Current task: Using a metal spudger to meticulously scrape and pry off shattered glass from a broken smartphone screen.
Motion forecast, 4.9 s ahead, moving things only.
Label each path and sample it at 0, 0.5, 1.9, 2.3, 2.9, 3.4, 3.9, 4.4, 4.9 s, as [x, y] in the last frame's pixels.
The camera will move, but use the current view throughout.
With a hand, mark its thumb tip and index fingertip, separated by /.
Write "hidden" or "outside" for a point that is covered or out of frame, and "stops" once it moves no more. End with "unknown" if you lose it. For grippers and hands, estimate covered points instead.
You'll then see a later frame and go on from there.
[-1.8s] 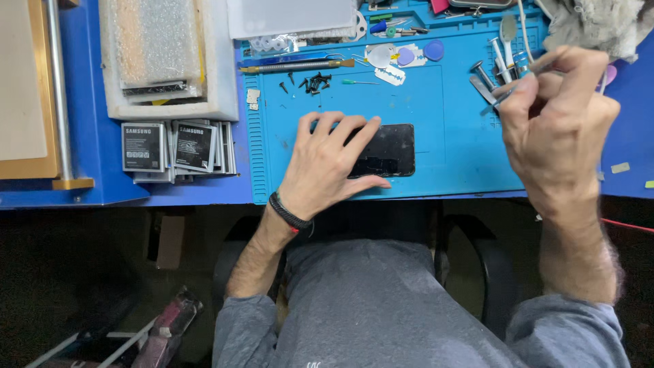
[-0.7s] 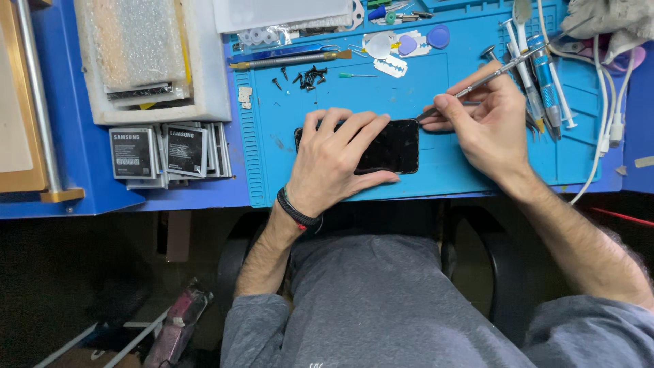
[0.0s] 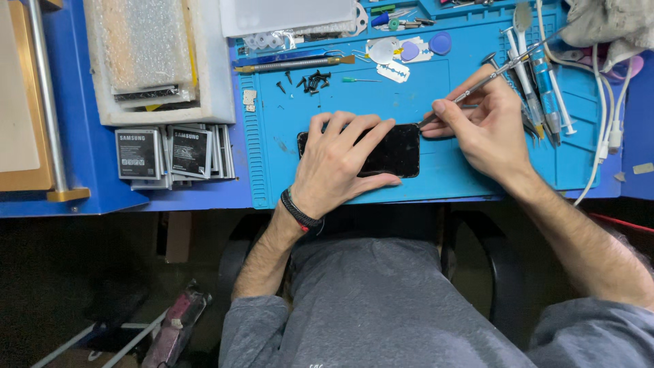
metal spudger: [495, 75] [488, 69] [487, 74] [488, 73] [488, 78] [503, 85] [502, 89] [497, 89] [490, 82]

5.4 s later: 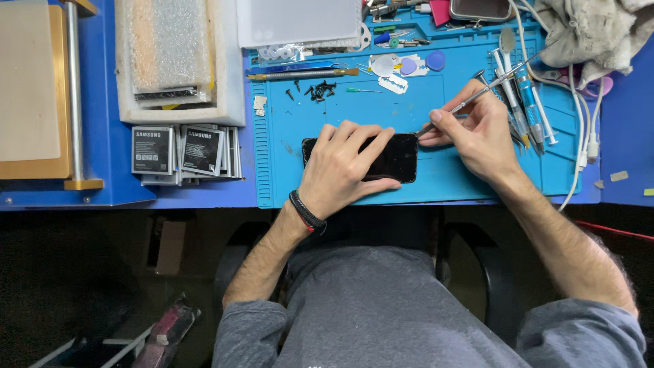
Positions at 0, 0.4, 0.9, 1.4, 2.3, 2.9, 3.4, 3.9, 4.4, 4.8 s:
metal spudger: [482, 91] [485, 87] [485, 86] [485, 84] [499, 95] [493, 106] [484, 94] [483, 82] [477, 76] [473, 74]
right hand: [433, 111]/[442, 110] [431, 111]/[441, 109] [431, 111]/[441, 110] [430, 111]/[438, 111] [439, 111]/[449, 111] [432, 116]/[443, 116] [430, 114]/[439, 110] [427, 112]/[436, 108] [422, 111]/[431, 109] [420, 111]/[429, 108]

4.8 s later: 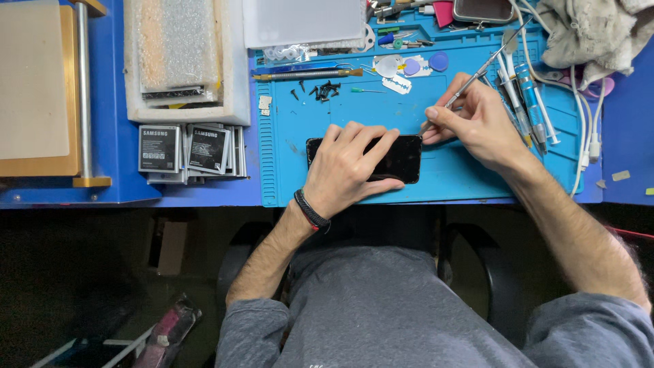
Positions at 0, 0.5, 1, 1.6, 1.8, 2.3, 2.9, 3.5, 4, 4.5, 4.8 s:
metal spudger: [476, 75] [474, 73] [488, 87] [505, 113] [499, 117] [477, 92] [499, 77] [475, 67] [489, 67] stops
black smartphone with cracked screen: [366, 160] [366, 160] [367, 160] [367, 153] [365, 140] [365, 141] [375, 149] [373, 160] [374, 164] stops
left hand: [403, 182]/[399, 131] [404, 182]/[398, 131] [406, 185]/[390, 127] [411, 170]/[380, 126] [409, 145]/[370, 109] [395, 130]/[371, 89] [377, 115]/[380, 115] [379, 137]/[384, 116] [386, 142]/[389, 117] stops
right hand: [423, 111]/[432, 108] [423, 113]/[431, 108] [437, 108]/[455, 100] [450, 126]/[465, 120] [450, 129]/[455, 128] [433, 110]/[435, 109] [453, 86]/[452, 86] [432, 81]/[434, 83] [440, 80]/[445, 80] [435, 84]/[440, 84] [433, 87]/[440, 86]

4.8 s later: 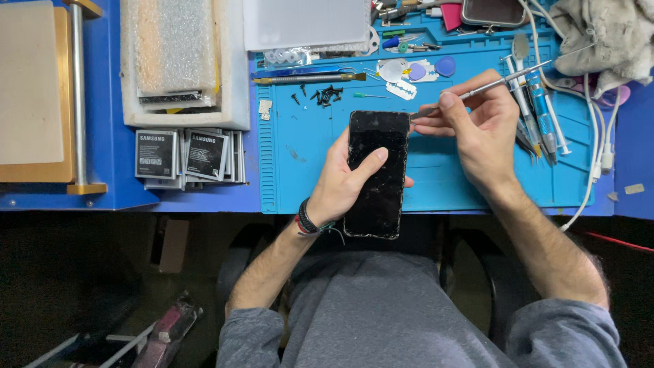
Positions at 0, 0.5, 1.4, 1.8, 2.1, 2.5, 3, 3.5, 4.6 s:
metal spudger: [503, 80] [502, 81] [501, 86] [501, 86] [489, 83] [481, 84] [481, 86] [501, 85] [484, 81]
left hand: [388, 151]/[392, 127] [388, 152]/[392, 127] [376, 139]/[397, 128] [377, 140]/[396, 129] [379, 140]/[397, 133] [378, 139]/[396, 133] [381, 144]/[396, 141] [385, 146]/[398, 147] [383, 143]/[397, 146]
right hand: [440, 95]/[447, 94] [440, 95]/[448, 94] [438, 99]/[448, 99] [439, 99]/[448, 99] [439, 96]/[441, 99] [434, 100]/[438, 100] [440, 97]/[442, 100] [438, 101]/[445, 100] [435, 102]/[438, 104]

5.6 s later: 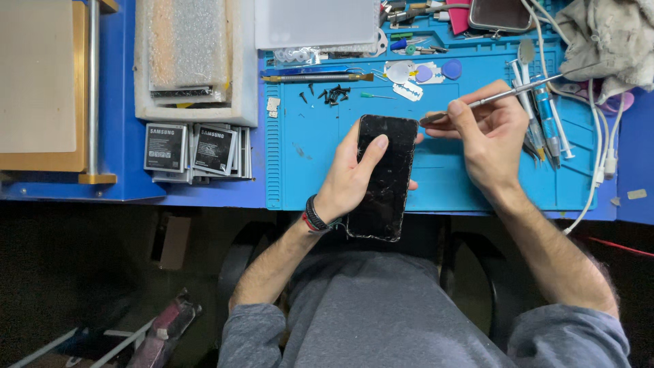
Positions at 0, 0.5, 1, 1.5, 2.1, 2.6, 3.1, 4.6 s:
metal spudger: [509, 93] [503, 93] [500, 89] [492, 86] [492, 84] [438, 94] [502, 85] [462, 97]
black smartphone with cracked screen: [381, 178] [383, 176] [383, 179] [379, 183] [381, 183] [380, 181] [403, 123] [380, 176]
left hand: [388, 137]/[401, 138] [391, 135]/[403, 134] [391, 140]/[403, 140] [395, 139]/[405, 145] [392, 141]/[402, 140] [392, 150]/[401, 131] [330, 124]/[382, 101] [354, 135]/[423, 137]
right hand: [451, 98]/[457, 102] [448, 100]/[453, 101] [444, 101]/[449, 102] [442, 103]/[445, 104] [449, 100]/[450, 103] [415, 127]/[415, 114] [474, 92]/[478, 99] [464, 115]/[467, 88]

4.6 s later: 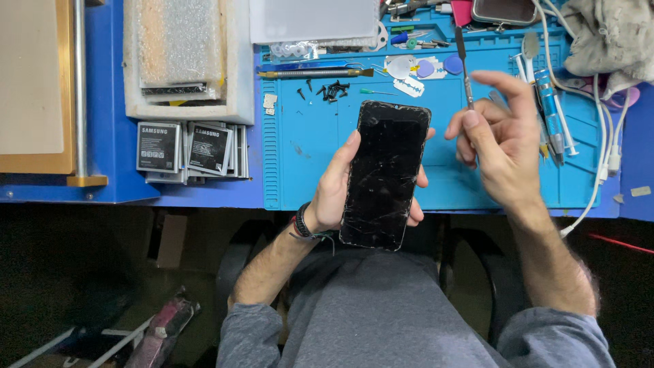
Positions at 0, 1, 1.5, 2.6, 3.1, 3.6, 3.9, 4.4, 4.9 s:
metal spudger: [468, 92] [495, 107] [516, 82] [563, 141] [580, 166] [604, 202] [550, 233] [532, 186] [569, 187]
black smartphone with cracked screen: [384, 176] [389, 167] [391, 168] [363, 168] [372, 176] stops
dirty white cloth: [610, 37] [610, 37] [610, 37] [610, 37] [575, 72] [537, 111] [448, 123] [461, 130] [463, 162]
left hand: [356, 132]/[426, 133] [391, 143]/[412, 140] [395, 151]/[393, 124] [384, 160]/[358, 94] [392, 159]/[384, 115] [398, 157]/[405, 99] [440, 154]/[445, 94] [419, 142]/[444, 96] [449, 176]/[458, 148]
right hand: [470, 110]/[473, 82] [452, 120]/[456, 120] [456, 90]/[472, 91] [493, 130]/[505, 134] unknown

